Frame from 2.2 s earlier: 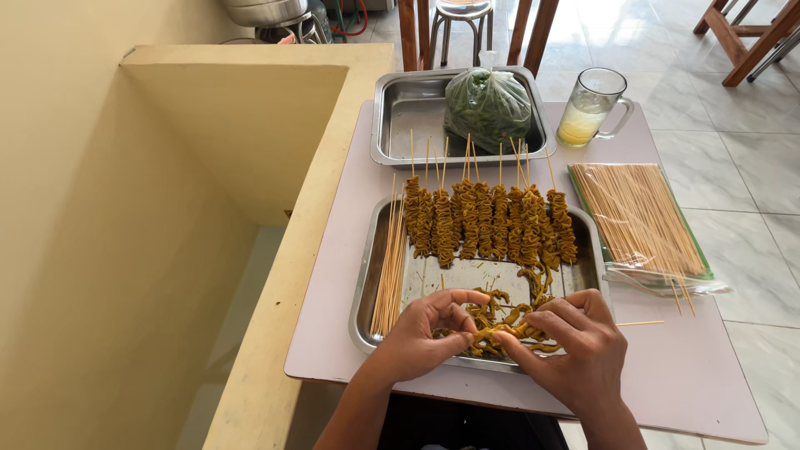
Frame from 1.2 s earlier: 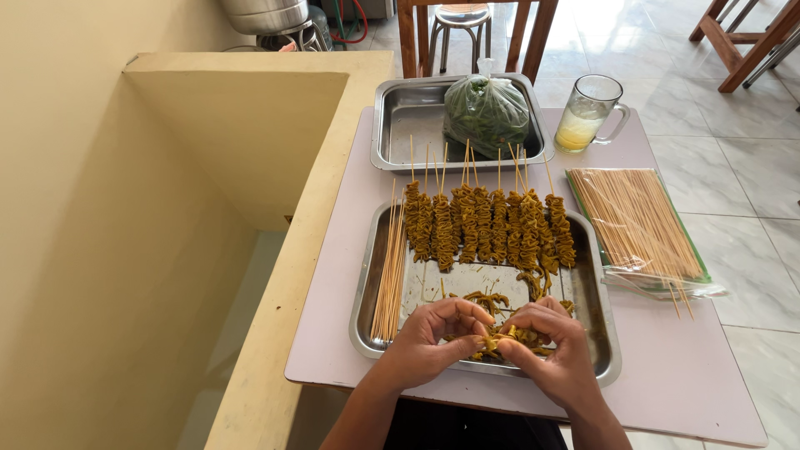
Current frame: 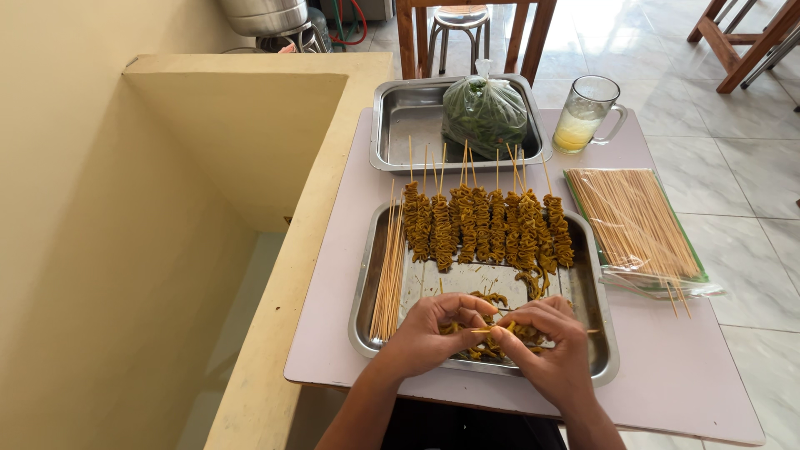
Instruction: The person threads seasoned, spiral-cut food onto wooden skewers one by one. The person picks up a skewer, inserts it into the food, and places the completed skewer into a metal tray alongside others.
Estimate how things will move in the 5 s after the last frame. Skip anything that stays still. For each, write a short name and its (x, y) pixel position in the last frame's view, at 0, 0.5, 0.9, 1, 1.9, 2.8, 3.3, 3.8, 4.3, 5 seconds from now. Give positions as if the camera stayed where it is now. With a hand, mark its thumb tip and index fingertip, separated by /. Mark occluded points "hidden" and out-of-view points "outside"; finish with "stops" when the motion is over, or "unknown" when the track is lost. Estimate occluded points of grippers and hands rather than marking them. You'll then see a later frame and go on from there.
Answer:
wooden skewer threaded with yellow seasoned food: (510, 330) (512, 330) (509, 328) (503, 329) (514, 333) (515, 328) (513, 330) (506, 333) (506, 331) (520, 305)
left hand: (486, 336)/(492, 315) (468, 337)/(482, 307) (468, 340)/(476, 310) (472, 342)/(480, 310) (479, 341)/(482, 331) (477, 333)/(490, 301) (469, 336)/(477, 292) (467, 335)/(482, 309) (469, 336)/(472, 325) (489, 316)/(499, 300)
right hand: (497, 333)/(503, 323) (505, 334)/(517, 321) (505, 329)/(518, 321) (499, 327)/(512, 322) (500, 336)/(508, 327) (502, 332)/(514, 319) (508, 331)/(521, 321) (497, 334)/(509, 326) (492, 335)/(503, 324) (501, 311)/(508, 303)

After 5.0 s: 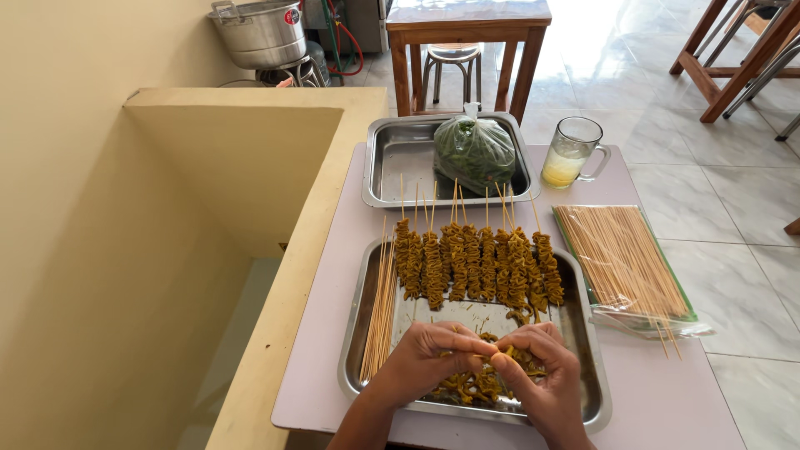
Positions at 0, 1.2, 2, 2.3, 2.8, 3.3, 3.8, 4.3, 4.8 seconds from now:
wooden skewer threaded with yellow seasoned food: (511, 354) (484, 351) (481, 354) (482, 355) (491, 352) (483, 357) (481, 355) (476, 355) (470, 352)
left hand: (480, 366)/(490, 349) (440, 358)/(447, 310) (446, 365)/(454, 329) (448, 364)/(454, 356) (461, 367)/(469, 353) (441, 366)/(464, 343) (437, 366)/(451, 327) (435, 360)/(439, 320) (429, 364)/(449, 329)
right hand: (493, 360)/(499, 351) (482, 356)/(493, 344) (468, 355)/(480, 345) (472, 360)/(482, 346) (482, 360)/(482, 352) (468, 365)/(475, 352) (475, 362)/(481, 349) (477, 359)/(482, 351) (468, 357)/(478, 350)

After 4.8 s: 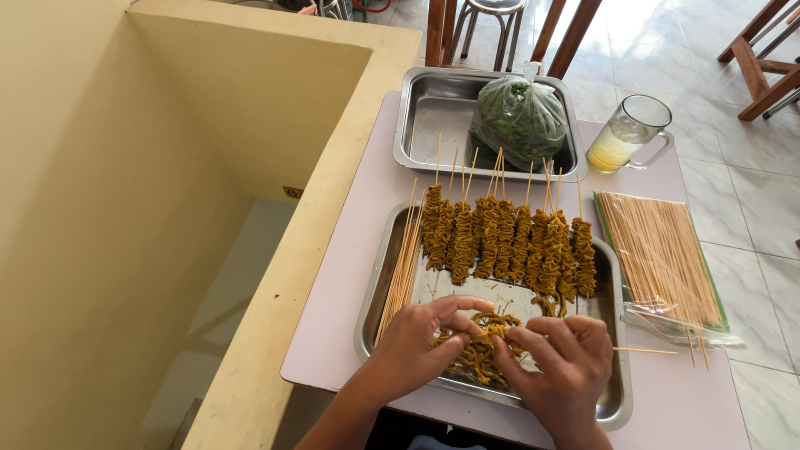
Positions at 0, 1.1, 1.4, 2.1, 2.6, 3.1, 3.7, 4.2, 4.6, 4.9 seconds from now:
wooden skewer threaded with yellow seasoned food: (504, 334) (515, 338) (507, 327) (512, 331) (500, 331) (501, 321) (490, 309) (478, 302) (488, 310) (485, 321)
left hand: (458, 340)/(483, 307) (479, 343)/(492, 333) (485, 334)/(496, 317) (468, 334)/(480, 291) (466, 329)/(472, 294) (479, 327)/(476, 289) (449, 287)/(442, 258) (452, 288)/(444, 250) (465, 302)/(469, 280) (474, 318)/(483, 307)
right hand: (499, 338)/(513, 333) (502, 344)/(508, 337) (510, 336)/(504, 325) (499, 337)/(514, 324) (491, 338)/(509, 329) (504, 326)/(514, 318) (513, 331)/(522, 296) (509, 333)/(505, 325) (503, 330)/(510, 299) (494, 319)/(490, 312)

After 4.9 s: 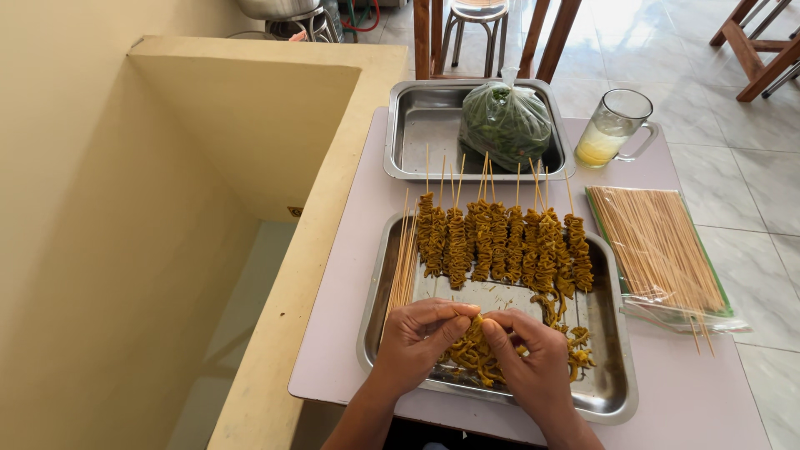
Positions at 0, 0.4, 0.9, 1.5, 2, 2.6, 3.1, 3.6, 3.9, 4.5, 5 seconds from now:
wooden skewer threaded with yellow seasoned food: (476, 328) (465, 308) (461, 301) (455, 309) (454, 309) (455, 310) (454, 307) (454, 312) (456, 310) (456, 309) (459, 315)
left hand: (465, 325)/(473, 313) (428, 289)/(434, 275) (460, 315)/(448, 270) (455, 306)/(440, 263) (448, 299)/(427, 258) (441, 298)/(429, 269) (461, 316)/(441, 266) (447, 305)/(423, 259) (442, 298)/(435, 271) (456, 309)/(438, 267) (437, 291)/(435, 276)
right hand: (485, 325)/(481, 318) (495, 336)/(490, 318) (488, 337)/(481, 322) (479, 343)/(469, 335) stops

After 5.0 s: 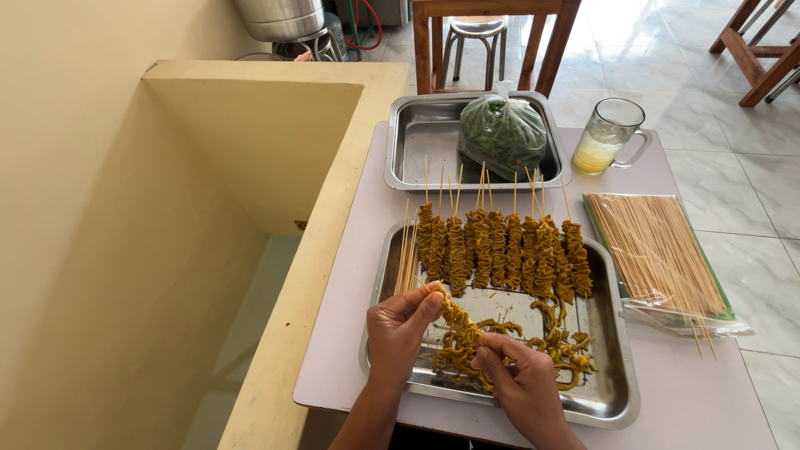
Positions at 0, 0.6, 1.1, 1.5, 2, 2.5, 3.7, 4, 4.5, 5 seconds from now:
wooden skewer threaded with yellow seasoned food: (461, 323) (466, 315) (463, 317) (466, 319) (468, 320) (553, 306) (569, 312) (575, 312) (585, 319) (546, 320)
long yellow seasoned food strip: hidden hidden hidden hidden hidden hidden hidden hidden (553, 352) (519, 339)
left hand: (438, 299)/(437, 284) (457, 310)/(446, 281) (451, 310)/(432, 268) (457, 318)/(437, 271) (455, 309)/(458, 302) (482, 357)/(468, 329) (509, 315)/(507, 308) (514, 346)/(509, 322) (543, 352)/(536, 341) (509, 331)/(517, 321)
right hand: (482, 353)/(476, 341) (484, 348)/(479, 338) (481, 348)/(477, 338) (485, 349)/(480, 341) (484, 348)/(478, 341) (568, 342)/(564, 328) (585, 351)/(580, 337) (591, 352)/(585, 338) (602, 359)/(597, 343) (567, 359)/(562, 342)

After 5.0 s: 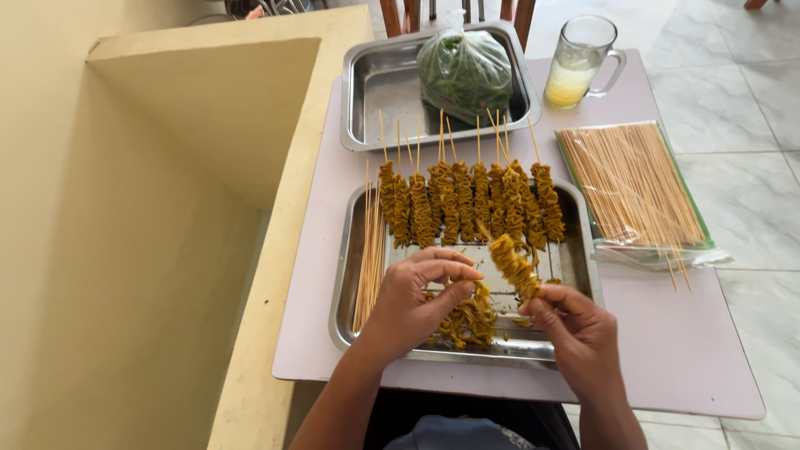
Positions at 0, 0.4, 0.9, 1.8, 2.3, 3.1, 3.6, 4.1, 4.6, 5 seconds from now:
wooden skewer threaded with yellow seasoned food: (516, 270) (492, 274) (495, 271) (537, 263) (531, 266) (506, 285) (525, 283) (468, 300) (462, 294) (461, 277)
long yellow seasoned food strip: (479, 294) (440, 273) (441, 263) hidden hidden hidden hidden hidden hidden hidden
short yellow seasoned food strip: hidden hidden hidden hidden (442, 293) (448, 269) (444, 273) hidden hidden hidden
left hand: (469, 287)/(476, 276) (443, 273)/(446, 243) (443, 264)/(442, 235) (445, 332)/(462, 332) (456, 306)/(456, 304) (444, 282)/(450, 262) (438, 274)/(442, 271) (469, 308)/(462, 316) (463, 317)/(459, 309) (463, 305)/(455, 302)
right hand: (538, 307)/(533, 291) (514, 309)/(510, 295) (519, 304)/(517, 291) (553, 297)/(552, 284) (549, 299)/(549, 286) (533, 304)/(533, 296) (553, 302)/(554, 290) (484, 317)/(489, 305) (487, 311)/(491, 302) (480, 301)/(477, 297)

